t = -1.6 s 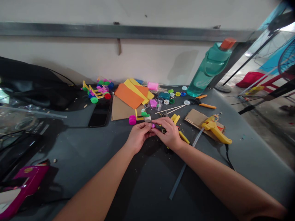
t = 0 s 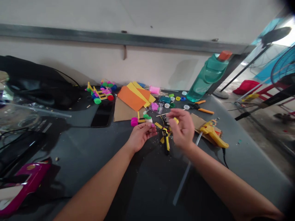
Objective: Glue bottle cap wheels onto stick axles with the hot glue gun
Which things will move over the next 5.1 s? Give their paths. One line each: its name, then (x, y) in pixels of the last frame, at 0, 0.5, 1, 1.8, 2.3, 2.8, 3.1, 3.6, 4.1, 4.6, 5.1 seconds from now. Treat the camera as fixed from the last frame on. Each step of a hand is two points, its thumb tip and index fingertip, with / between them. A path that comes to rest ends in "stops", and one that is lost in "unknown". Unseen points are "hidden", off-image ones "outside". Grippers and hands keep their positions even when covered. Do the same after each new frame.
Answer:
yellow hot glue gun: (211, 132) (211, 132) (210, 129) (232, 118) (202, 118) (184, 132) (186, 133) (183, 135) stops
right hand: (172, 120)/(173, 111) (222, 91)/(218, 88) (211, 133)/(221, 134) (227, 128)/(224, 126) (194, 130)/(189, 124) (180, 141)/(174, 139) (184, 142)/(176, 140) (181, 144)/(174, 143) (179, 144)/(173, 144) (178, 144)/(174, 146) (177, 144)/(176, 148)

